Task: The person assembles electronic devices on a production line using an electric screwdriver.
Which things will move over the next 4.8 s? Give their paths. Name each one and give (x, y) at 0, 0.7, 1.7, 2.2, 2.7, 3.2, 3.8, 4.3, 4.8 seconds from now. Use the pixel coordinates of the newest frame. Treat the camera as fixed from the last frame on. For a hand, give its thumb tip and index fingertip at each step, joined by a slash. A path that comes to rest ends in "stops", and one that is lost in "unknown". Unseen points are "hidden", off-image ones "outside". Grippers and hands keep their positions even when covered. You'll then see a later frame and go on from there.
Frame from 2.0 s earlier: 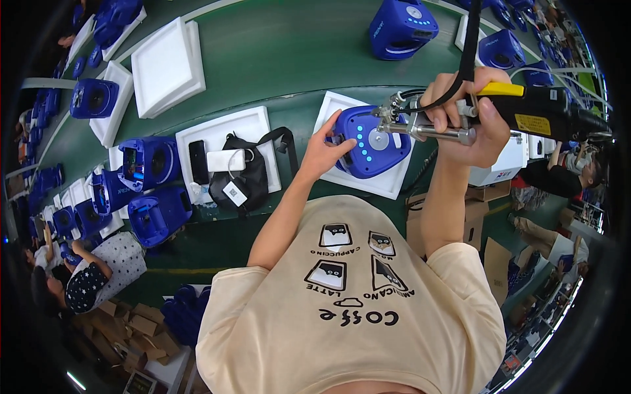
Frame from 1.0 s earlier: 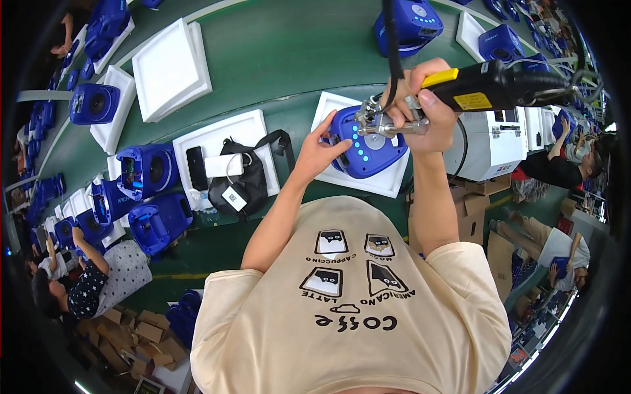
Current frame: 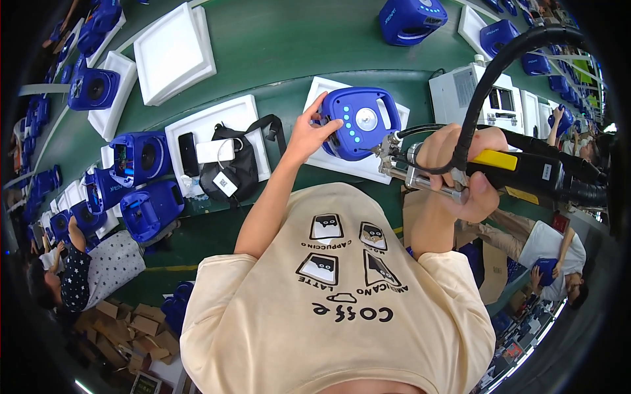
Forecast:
black and yellow electric screwdriver: (498, 167) (479, 166) (542, 124) (510, 121) (487, 99) (477, 96) (480, 94) (482, 113) (493, 115)
blue portable speaker: (359, 122) (358, 123) (339, 133) outside outside stops
blue portable speaker: (94, 89) (94, 89) (94, 89) (94, 89) (94, 89) (94, 89) (83, 33) hidden (330, 77)
left hand: (340, 123)/(326, 94) (339, 123)/(325, 95) (301, 149)/(276, 98) outside (302, 9)/(283, 15) (129, 68)/(138, 72) (92, 69)/(103, 89) (107, 63)/(113, 64) (298, 98)/(285, 81)
right hand: (476, 183)/(466, 152) (455, 173)/(441, 148) (533, 111)/(523, 103) (476, 112)/(479, 105) (465, 88)/(460, 84) (478, 81)/(467, 74) (480, 83)/(470, 78) (475, 98)/(469, 89) (478, 102)/(475, 101)

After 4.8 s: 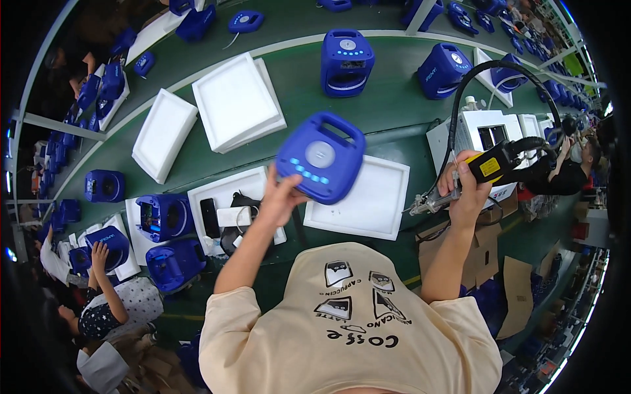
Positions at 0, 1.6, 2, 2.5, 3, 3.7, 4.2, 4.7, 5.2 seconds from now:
black and yellow electric screwdriver: (478, 170) (441, 122) (427, 114) (535, 184) (493, 193) (474, 182) (505, 248) (466, 245) (447, 236)
blue portable speaker: (320, 158) (351, 186) (348, 186) (348, 192) (353, 193) (352, 194) (347, 196) stops
left hand: (297, 175)/(287, 157) (337, 195)/(316, 171) (337, 194)/(318, 169) stops
right hand: (461, 162)/(458, 160) (412, 116)/(406, 108) (400, 110)/(396, 108) (547, 169)/(528, 147) (472, 189)/(466, 171) (453, 176)/(449, 165) (522, 248)/(506, 220) (449, 247)/(441, 223) (426, 237)/(420, 216)

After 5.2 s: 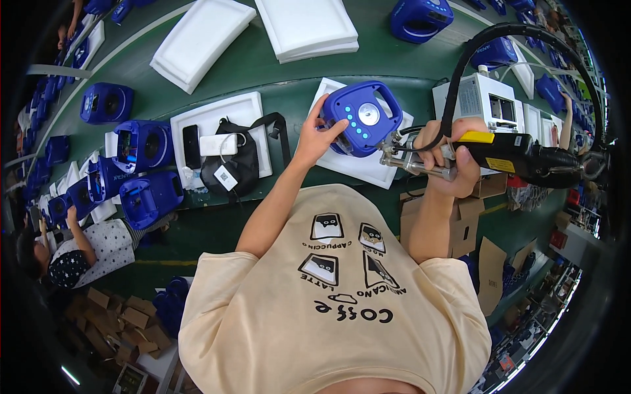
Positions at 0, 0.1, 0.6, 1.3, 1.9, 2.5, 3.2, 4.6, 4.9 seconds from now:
black and yellow electric screwdriver: (483, 154) (481, 154) (567, 153) (470, 67) (427, 60) (562, 117) (563, 146) (517, 103) (499, 77)
blue portable speaker: (362, 118) (362, 118) (360, 117) (364, 120) (364, 121) (361, 119) (347, 111) outside outside
blue portable speaker: (107, 103) (107, 103) (107, 103) (107, 103) (107, 103) (107, 103) (107, 103) (107, 103) (102, 86)
left hand: (347, 123)/(328, 96) (347, 123)/(328, 96) (346, 122)/(327, 97) (348, 124)/(327, 100) (348, 125)/(328, 98) (346, 124)/(325, 104) (338, 108)/(316, 88) (230, 68)/(240, 71) (117, 83)/(136, 100)
right hand: (464, 151)/(456, 132) (460, 153)/(452, 137) (579, 157)/(566, 112) (447, 63)/(429, 43) (395, 61)/(387, 51) (563, 96)/(546, 81) (550, 138)/(535, 125) (505, 89)/(494, 82) (485, 58)/(470, 55)

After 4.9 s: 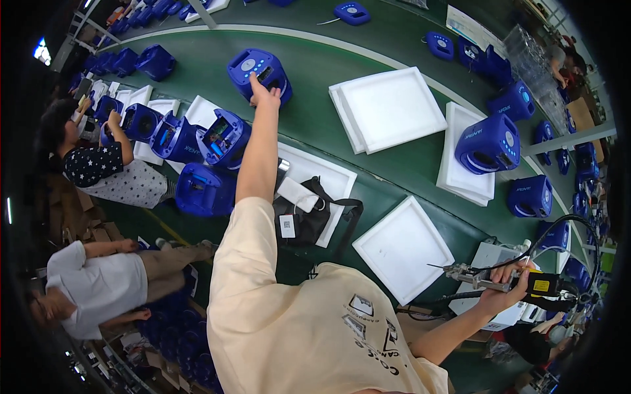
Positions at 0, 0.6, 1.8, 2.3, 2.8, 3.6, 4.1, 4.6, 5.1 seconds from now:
black and yellow electric screwdriver: (527, 285) (524, 301) (536, 315) (527, 290) (523, 279) (515, 330) (509, 326) (519, 324) (532, 296)
blue portable speaker: (259, 79) (316, 80) (469, 285) (454, 268) (455, 268) (463, 286) (470, 293) (465, 291) (445, 271)
left hand: (253, 71)/(255, 96) (282, 83)/(272, 88) (416, 255)/(417, 227) stops
right hand: (528, 269)/(522, 262) (526, 289)/(524, 280) (533, 302)/(535, 292) (520, 276)/(523, 268) (515, 264)/(516, 261) (508, 322)/(512, 310) (501, 315)/(505, 306) (518, 320)/(520, 307) (527, 288)/(525, 271)

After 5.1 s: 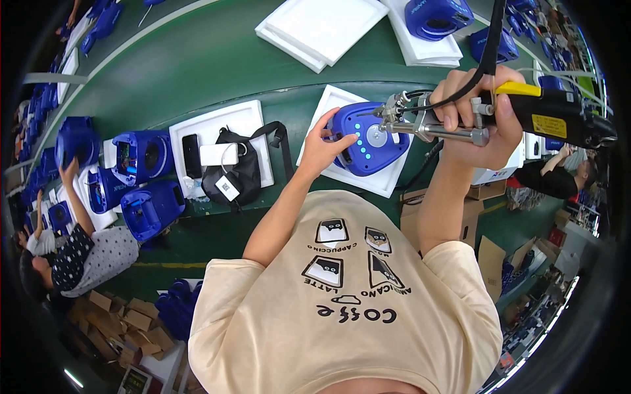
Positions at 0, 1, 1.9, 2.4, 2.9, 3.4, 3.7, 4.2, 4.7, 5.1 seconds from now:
black and yellow electric screwdriver: (523, 111) (470, 85) (505, 203) (496, 202) (485, 197) (485, 200) (567, 193) (550, 165) (525, 154) (503, 114)
blue portable speaker: (370, 138) (366, 137) (365, 137) (364, 138) (367, 138) (369, 139) (367, 138) (319, 47) (287, 9) (298, 11)
left hand: (356, 138)/(338, 110) (354, 139)/(337, 111) (356, 137)/(339, 108) (356, 137)/(339, 111) (356, 137)/(340, 112) (357, 137)/(341, 110) (354, 136)/(337, 110) (297, 49)/(273, 42) (280, 8)/(252, 19) (274, 56)/(260, 60)
right hand: (506, 102)/(485, 77) (450, 79)/(442, 58) (505, 210)/(493, 174) (491, 208)/(481, 184) (481, 210)/(472, 181) (487, 205)/(476, 174) (593, 196)/(585, 159) (539, 153)/(531, 138) (502, 142)/(496, 130) (478, 103)/(481, 90)

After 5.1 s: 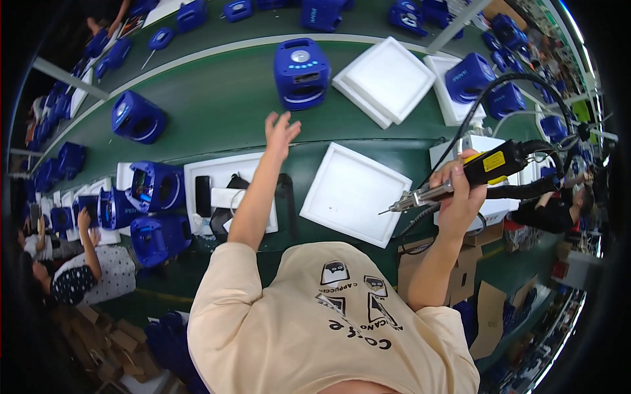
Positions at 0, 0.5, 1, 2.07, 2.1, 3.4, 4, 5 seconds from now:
black and yellow electric screwdriver: (478, 170) (490, 163) (498, 167) (513, 187) (514, 191) (478, 162) (471, 151) (493, 206)
blue portable speaker: (138, 117) (138, 117) (142, 111) (325, 159) (335, 163) (369, 184) (369, 186) (372, 189)
left hand: (289, 113)/(276, 114) (178, 127)/(183, 129) (127, 113)/(138, 122) (300, 165)/(299, 164) (313, 169)/(309, 169) (355, 196)/(336, 168) stops
right hand: (456, 164)/(460, 151) (486, 153)/(484, 137) (498, 154)/(497, 142) (512, 172)/(504, 163) (517, 176)/(507, 165) (463, 154)/(460, 141) (461, 144)/(458, 133) (479, 201)/(474, 185)

